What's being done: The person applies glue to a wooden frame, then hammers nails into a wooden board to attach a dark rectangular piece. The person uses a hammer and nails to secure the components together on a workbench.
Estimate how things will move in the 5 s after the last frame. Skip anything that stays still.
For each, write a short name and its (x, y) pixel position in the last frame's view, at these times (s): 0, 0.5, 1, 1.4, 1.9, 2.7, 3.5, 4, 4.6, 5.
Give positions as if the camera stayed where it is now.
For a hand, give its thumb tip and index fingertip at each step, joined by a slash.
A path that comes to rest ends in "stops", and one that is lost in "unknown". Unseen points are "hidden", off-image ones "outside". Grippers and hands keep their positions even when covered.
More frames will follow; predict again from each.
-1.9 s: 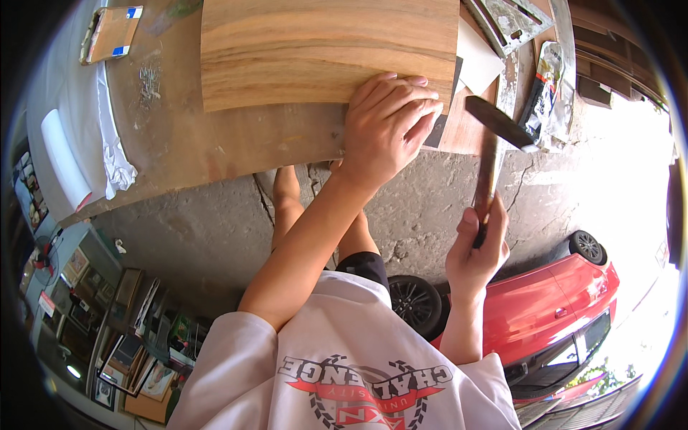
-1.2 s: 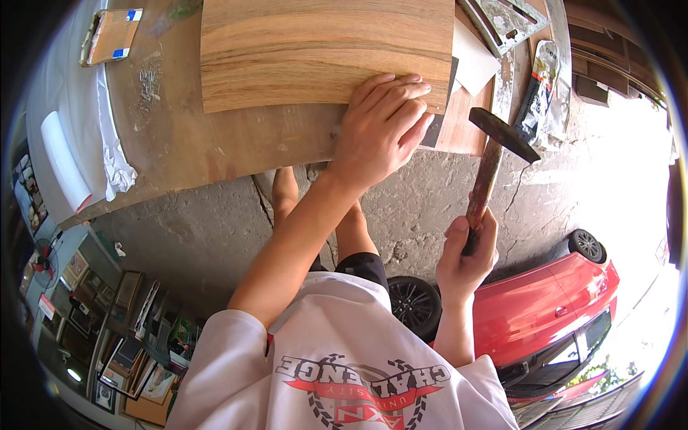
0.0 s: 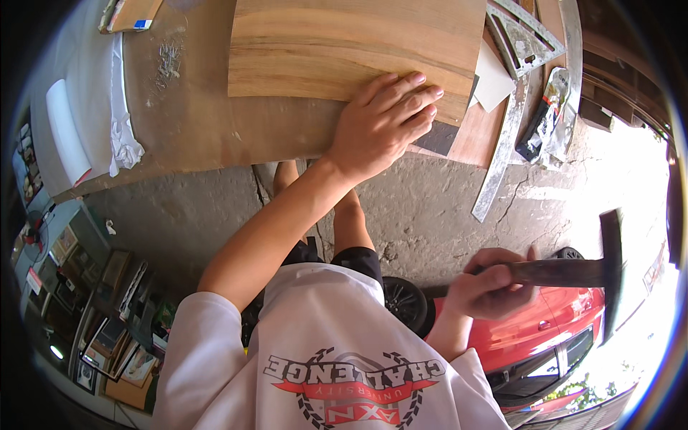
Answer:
wooden-handled hammer: (564, 273) (467, 169) (562, 286) (502, 200) (509, 176) (513, 143) stops
wood-grain board: (357, 45) (357, 45) (357, 45) (357, 45) (357, 45) (355, 38) (339, 54) (331, 38) (346, 56) (346, 56)
dark rectangular plate: (439, 137) (439, 137) (439, 137) (439, 137) (439, 137) (414, 123) (339, 135) (357, 144) (387, 142) (387, 142)
left hand: (425, 118)/(425, 118) (424, 120)/(430, 117) (426, 127)/(430, 115) (424, 123)/(429, 116) (427, 121)/(434, 112) (240, 75)/(238, 80) (226, 86)/(227, 94) (223, 99)/(224, 102) (186, 84)/(178, 84) (187, 75)/(182, 75)
right hand: (504, 272)/(518, 249) (454, 218)/(462, 204) (490, 246)/(512, 229) (467, 218)/(472, 208) (484, 216)/(489, 203) (360, 118)/(473, 132) (301, 162)/(389, 155) (331, 162)/(396, 155) (488, 182)/(497, 176) (459, 176)/(465, 168)

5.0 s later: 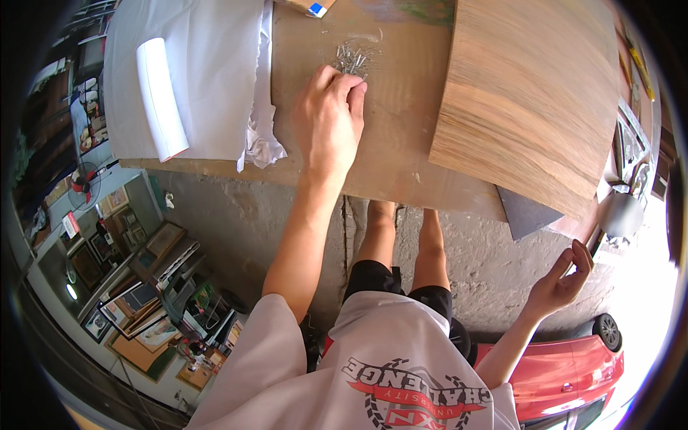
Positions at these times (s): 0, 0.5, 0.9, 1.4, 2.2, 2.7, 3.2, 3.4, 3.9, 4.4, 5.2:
wooden-handled hammer: (602, 230) (602, 230) (602, 230) (602, 230) (618, 257) (566, 265) (562, 249) (564, 252) (554, 246) (585, 254) (615, 210)
wood-grain board: (534, 95) (534, 95) (534, 95) (534, 95) (534, 95) (534, 95) (534, 95) (534, 95) (534, 95) (534, 95) (520, 163)
small steel nail: hidden (480, 256) (526, 276) (526, 265) (540, 189) (542, 191) (549, 194) (549, 195) (549, 197) (550, 196) hidden
left hand: (358, 89)/(354, 87) (470, 251)/(485, 248) (527, 275)/(528, 273) (526, 258)/(530, 257) (539, 187)/(541, 184) (538, 187)/(538, 190) (542, 190)/(544, 195) (542, 191)/(544, 195) (542, 192)/(545, 198) (545, 194)/(548, 196) (426, 148)/(414, 126)
right hand: (569, 251)/(574, 245) (483, 263)/(492, 257) (529, 273)/(528, 270) (536, 264)/(531, 260) (599, 272)/(599, 260) (538, 295)/(539, 288) (537, 284)/(543, 277) (537, 285)/(543, 277) (539, 283)/(543, 275) (554, 287)/(557, 276) (584, 207)/(579, 208)

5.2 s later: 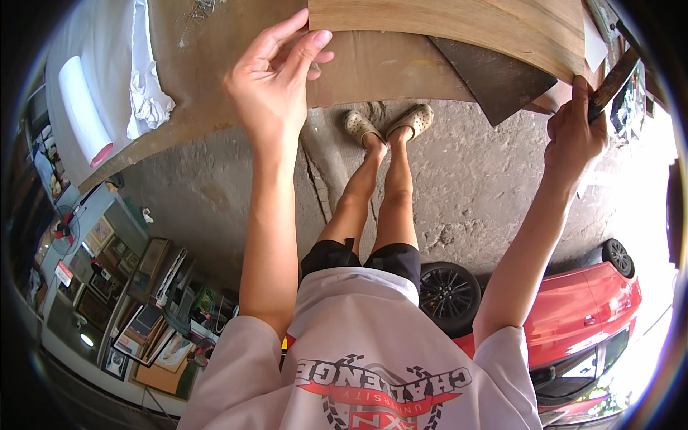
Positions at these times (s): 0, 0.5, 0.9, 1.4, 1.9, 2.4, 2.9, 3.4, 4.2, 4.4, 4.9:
wooden-handled hammer: (617, 77) (612, 75) (612, 76) (611, 74) (611, 74) (612, 74) (620, 104) (592, 155) (572, 152) hidden (562, 135)
wood-grain board: (462, 16) (462, 15) (463, 15) (462, 13) (463, 11) outside stops
left hand: (322, 33)/(302, 15) (322, 31)/(309, 6) (323, 30)/(312, 8) (321, 24)/(307, 9) (324, 27)/(308, 9) (328, 32)/(300, 6) (498, 92)/(497, 41) (499, 112)/(499, 46) (497, 105)/(500, 52) (496, 102)/(502, 50) (493, 97)/(498, 47)
right hand: (577, 79)/(571, 83) (577, 78)/(571, 83) (577, 77)/(571, 85) (578, 77)/(571, 86) (576, 77)/(570, 83) (575, 77)/(568, 83) (590, 126)/(579, 118) (558, 185)/(560, 176) (585, 211)/(575, 203) (623, 264)/(610, 233) (547, 182)/(545, 181)

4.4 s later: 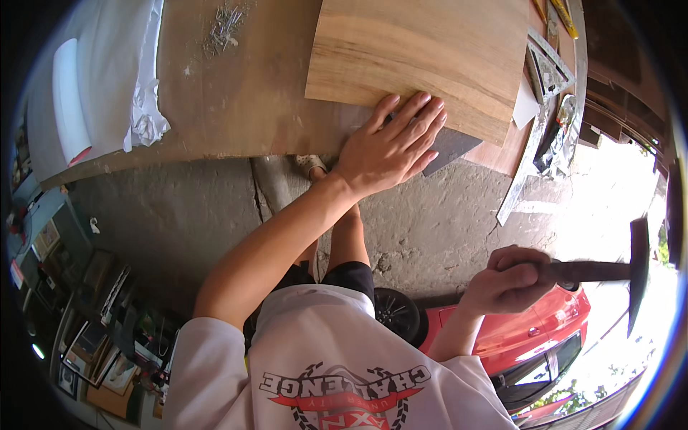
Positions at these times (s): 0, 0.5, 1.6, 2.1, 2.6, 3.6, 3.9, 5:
wooden-handled hammer: (589, 271) (479, 179) (491, 185) (525, 176) (467, 144) (481, 183) (528, 213) (455, 170)
small steel nail: hidden hidden hidden hidden (231, 49) (229, 48) (351, 103) (423, 110)
left hand: (431, 152)/(443, 114) (430, 149)/(440, 111) (427, 145)/(438, 110) (455, 164)/(458, 120) (229, 62)/(226, 53) (223, 53)/(226, 39) (340, 106)/(341, 95) (416, 110)/(419, 111)
right hand: (533, 268)/(521, 247) (467, 213)/(466, 212) (470, 210)/(474, 213) (498, 214)/(482, 206) (435, 188)/(424, 186) (445, 221)/(430, 218) (485, 242)/(469, 229) (444, 215)/(449, 210)

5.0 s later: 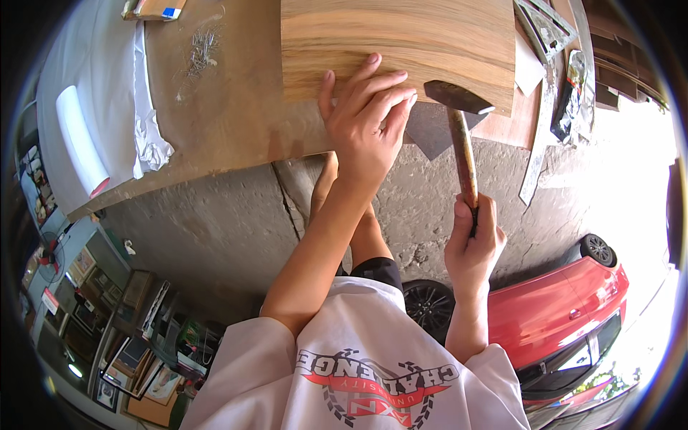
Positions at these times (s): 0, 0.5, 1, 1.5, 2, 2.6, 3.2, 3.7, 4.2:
wooden-handled hammer: (463, 154) (482, 155) (493, 167) (552, 118) (581, 101) (571, 101) (574, 99) (565, 153) (523, 158)
wood-grain board: (398, 43) (398, 43) (398, 43) (398, 43) (425, 54) (426, 74) (430, 69) (429, 30) (429, 30)
left hand: (409, 96)/(411, 97) (412, 97)/(414, 98) (413, 97)/(415, 97) (308, 90)/(269, 75) (334, 101)/(319, 80) (334, 101)/(323, 93) (343, 102)/(329, 88) (435, 159)/(435, 111) (449, 151)/(444, 98)
right hand: (458, 204)/(463, 197) (470, 205)/(474, 197) (472, 206)/(474, 198) (517, 136)/(512, 135) (533, 102)/(540, 110) (530, 102)/(538, 108) (534, 103)/(542, 109) (528, 178)/(517, 177) (499, 202)/(495, 204)

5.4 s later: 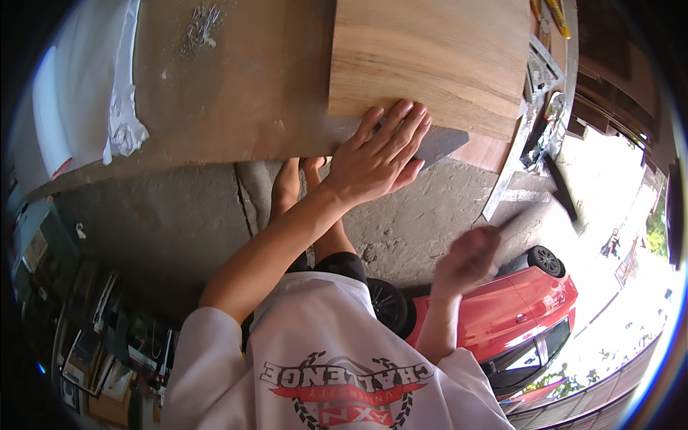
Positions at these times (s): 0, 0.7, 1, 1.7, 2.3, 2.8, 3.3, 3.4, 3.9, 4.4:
wooden-handled hammer: (521, 221) (570, 277) (534, 214) (549, 153) (433, 155) (310, 114) (293, 113) (293, 113) (293, 113) (285, 118)
wood-grain board: (432, 56) (432, 56) (432, 56) (452, 19) (456, 56) stops
small steel nail: hidden hidden hidden hidden hidden (187, 59) (253, 145) (273, 169) (304, 174) (209, 146)
left hand: (417, 160)/(425, 118) (417, 160)/(426, 118) (421, 160)/(429, 114) (379, 119)/(369, 101) (173, 78)/(167, 68) (181, 70)/(182, 62) (249, 167)/(254, 153) (261, 173)/(268, 157) (300, 178)/(295, 164) (201, 147)/(197, 135)
right hand: (474, 230)/(468, 228) (500, 249)/(491, 242) (487, 230)/(471, 231) (516, 140)/(521, 151) (413, 176)/(417, 171) (332, 156)/(340, 133) (272, 179)/(276, 158) (280, 173)/(287, 162) (308, 160)/(303, 174) (325, 164)/(326, 144)

